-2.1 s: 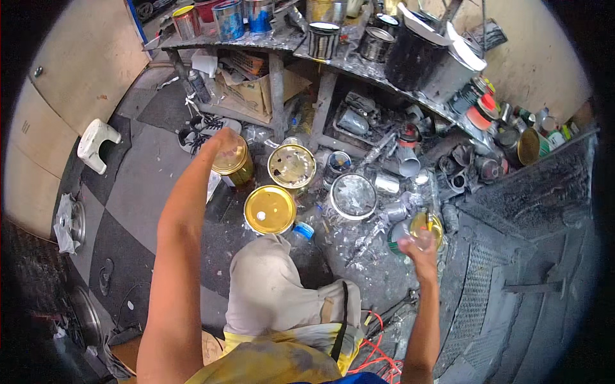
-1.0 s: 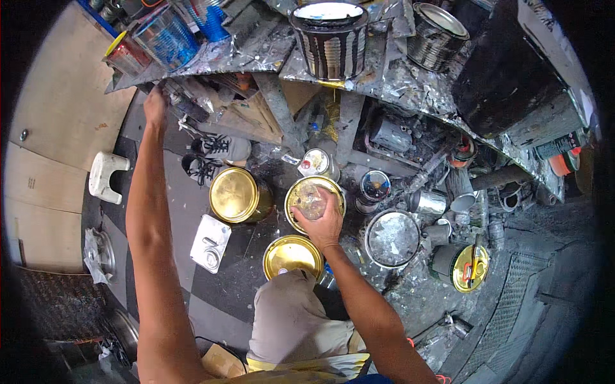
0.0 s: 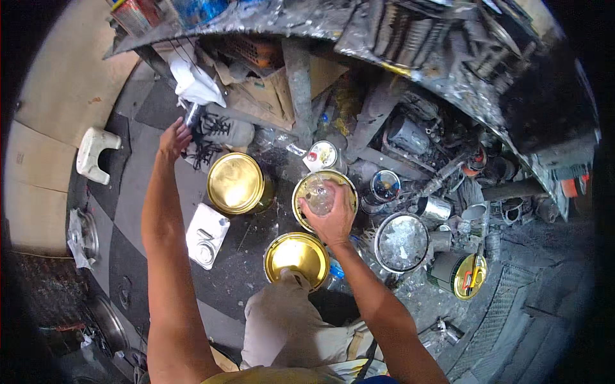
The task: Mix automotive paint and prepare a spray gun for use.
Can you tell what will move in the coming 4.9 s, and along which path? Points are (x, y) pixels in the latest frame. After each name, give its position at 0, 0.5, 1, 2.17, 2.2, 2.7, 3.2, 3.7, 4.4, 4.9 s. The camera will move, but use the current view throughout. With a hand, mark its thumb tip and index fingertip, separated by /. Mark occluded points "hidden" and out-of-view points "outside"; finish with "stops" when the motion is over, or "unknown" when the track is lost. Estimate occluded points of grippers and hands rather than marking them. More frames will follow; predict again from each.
clear plastic cup: (319, 197) (322, 200) (320, 198) (319, 198) (319, 199) (323, 200) (318, 197) (316, 199) (316, 194) (384, 256)
white rag: (197, 84) (197, 84) (197, 84) (240, 109) (241, 110) (301, 176) (285, 166) (285, 166) (288, 166) outside
dark bottle: (192, 116) (196, 122) (173, 110) (229, 150) (233, 158) (230, 178) (190, 80) (190, 80) (187, 92) (187, 92)
left hand: (182, 120)/(185, 124) (194, 143)/(183, 131) (171, 111)/(160, 103) (221, 139)/(221, 124) (236, 154)/(235, 135) (257, 190)/(266, 149) (193, 76)/(180, 64) (181, 78)/(182, 60) (283, 158)/(275, 150) (274, 276)/(253, 272)
right hand: (306, 202)/(329, 183) (307, 205)/(329, 186) (306, 203)/(328, 185) (304, 206)/(326, 187) (305, 205)/(327, 187) (307, 204)/(330, 187) (305, 205)/(326, 187) (302, 207)/(324, 187) (301, 201)/(324, 182) (359, 263)/(396, 236)

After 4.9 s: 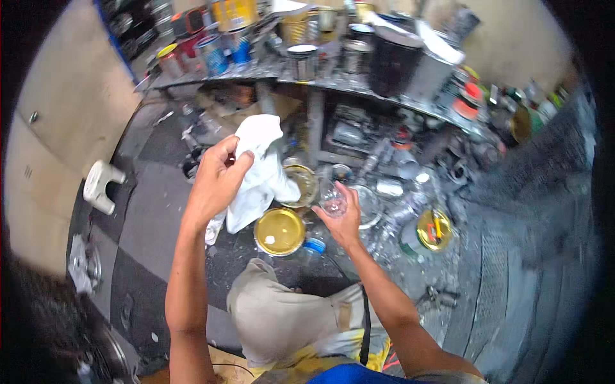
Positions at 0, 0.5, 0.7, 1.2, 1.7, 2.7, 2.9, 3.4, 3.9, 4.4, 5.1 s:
clear plastic cup: (332, 201) (411, 270) (395, 272) (393, 283) (394, 270) (391, 255) (377, 224) (351, 208) (370, 233) (379, 229) (376, 238)
white rag: (258, 173) (364, 316) (360, 320) (364, 323) (367, 321) (372, 312) (373, 300) (366, 290) (408, 302) (368, 313) (361, 296)
left hand: (249, 157)/(240, 164) (382, 251)/(385, 264) (389, 241)/(397, 265) (400, 250)/(406, 268) (393, 239)/(404, 263) (399, 245)/(401, 232) (368, 208)/(380, 207) (335, 185)/(358, 184) (374, 213)/(390, 227) (386, 227)/(389, 232) (394, 243)/(388, 232)
right hand: (316, 209)/(336, 184) (378, 278)/(423, 249) (369, 287)/(414, 253) (370, 303)/(397, 268) (370, 291)/(405, 254) (407, 274)/(388, 262) (407, 271)/(400, 262) (384, 283)/(381, 276) (375, 291)/(390, 262) (365, 285)/(359, 268) (361, 284)/(359, 265)

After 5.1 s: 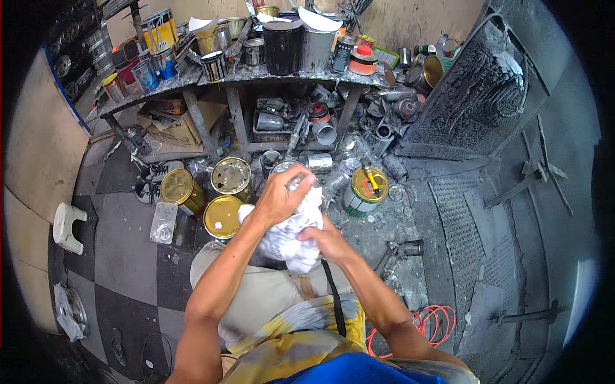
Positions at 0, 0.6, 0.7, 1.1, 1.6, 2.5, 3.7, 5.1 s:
clear plastic cup: (298, 184) (294, 177) (304, 183) (302, 212) (286, 217) (286, 185) (320, 234) (324, 230)
white rag: (291, 230) (336, 221) (351, 211) (324, 205) (297, 233) (385, 247) hidden hidden
left hand: (314, 184)/(309, 179) (273, 148)/(304, 159) (280, 149)/(309, 163) (314, 183)/(318, 200) (306, 186)/(308, 205) (287, 170)/(294, 172) (324, 230)/(324, 220) (337, 245)/(332, 228)
right hand: (300, 232)/(294, 216) (353, 225)/(353, 205) (356, 217)/(363, 195) (312, 237)/(314, 214) (302, 236)/(302, 212) (431, 238)/(432, 230) (366, 277)/(374, 273) (258, 83)/(255, 75)

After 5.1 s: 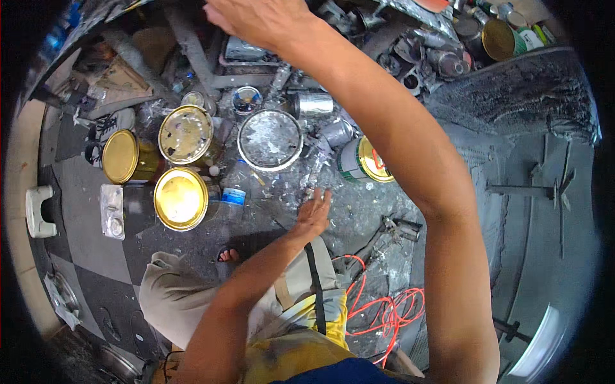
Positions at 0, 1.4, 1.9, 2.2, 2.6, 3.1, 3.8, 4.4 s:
white plastic tub: (270, 143) (276, 186) (292, 188) (292, 176) (276, 149) stops
paint-splattered grey tub lid: (270, 139) (277, 176) (283, 170) (290, 161) (276, 144) stops
yellow utility knife: (388, 152) (388, 152) (388, 152) (388, 152) (388, 152) (388, 152) (382, 147) (450, 29)
left hand: (328, 221)/(324, 197) (282, 204)/(275, 143) (292, 183)/(289, 144) (296, 194)/(289, 132) (272, 148)/(256, 100) (214, 148)/(184, 105) stops
right hand: outside (269, 211)/(311, 169) (280, 221)/(319, 183) (276, 201)/(319, 162) (280, 184)/(310, 155) (308, 244)/(312, 239) (380, 155)/(389, 155) (453, 53)/(459, 53)

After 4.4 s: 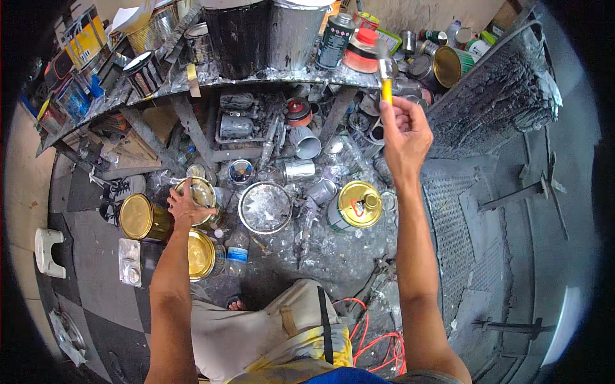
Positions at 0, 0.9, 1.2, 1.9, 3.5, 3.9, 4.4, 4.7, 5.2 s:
paint can with stained gold lid: (197, 201) (198, 203) (201, 201) (204, 202) (205, 201) (206, 200) (198, 192) (204, 190) (283, 267)
yellow utility knife: (385, 82) (387, 62) (389, 61) (419, 50) (184, 76) (188, 80) stops
left hand: (214, 215)/(188, 178) (211, 211)/(184, 181) (217, 210)/(190, 179) (217, 209)/(186, 178) (219, 211)/(187, 179) (223, 210)/(196, 173) (206, 200)/(186, 159) (195, 214)/(197, 147) (269, 300)/(293, 239)
right hand: (385, 105)/(392, 102) (391, 65)/(394, 61) (393, 58)/(394, 54) (417, 65)/(425, 60) (190, 98)/(189, 86) (307, 267)/(306, 262) (303, 296)/(306, 291) stops

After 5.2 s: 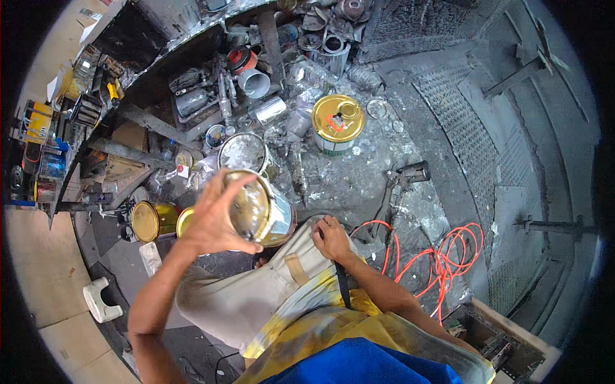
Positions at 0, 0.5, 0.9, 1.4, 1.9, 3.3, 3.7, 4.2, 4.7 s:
clear plastic cup: (313, 190) (313, 190) (313, 190) (319, 177) (315, 187) (335, 159) (332, 158) (305, 164) (297, 166)
paint can with stained gold lid: (255, 209) (271, 231) (267, 236) stops
green and white can with gold top: (336, 124) (336, 124) (332, 120) (327, 120) (321, 120) (331, 93) (327, 100) (329, 121) (336, 114)
left hand: (254, 248)/(253, 178) (279, 262)/(279, 211) (310, 217)/(305, 190) (335, 192)/(326, 167) (323, 204)/(322, 179) (359, 166)/(332, 140) (357, 164)/(329, 139) (320, 176)/(299, 150) (308, 186)/(294, 149)
right hand: (316, 234)/(318, 230) (331, 188)/(331, 189) (329, 123)/(334, 113) (327, 126)/(334, 118) (328, 130)/(340, 130) (369, 131)/(374, 129) (366, 130)/(372, 126) (336, 134)/(350, 127) (347, 112)/(355, 108)

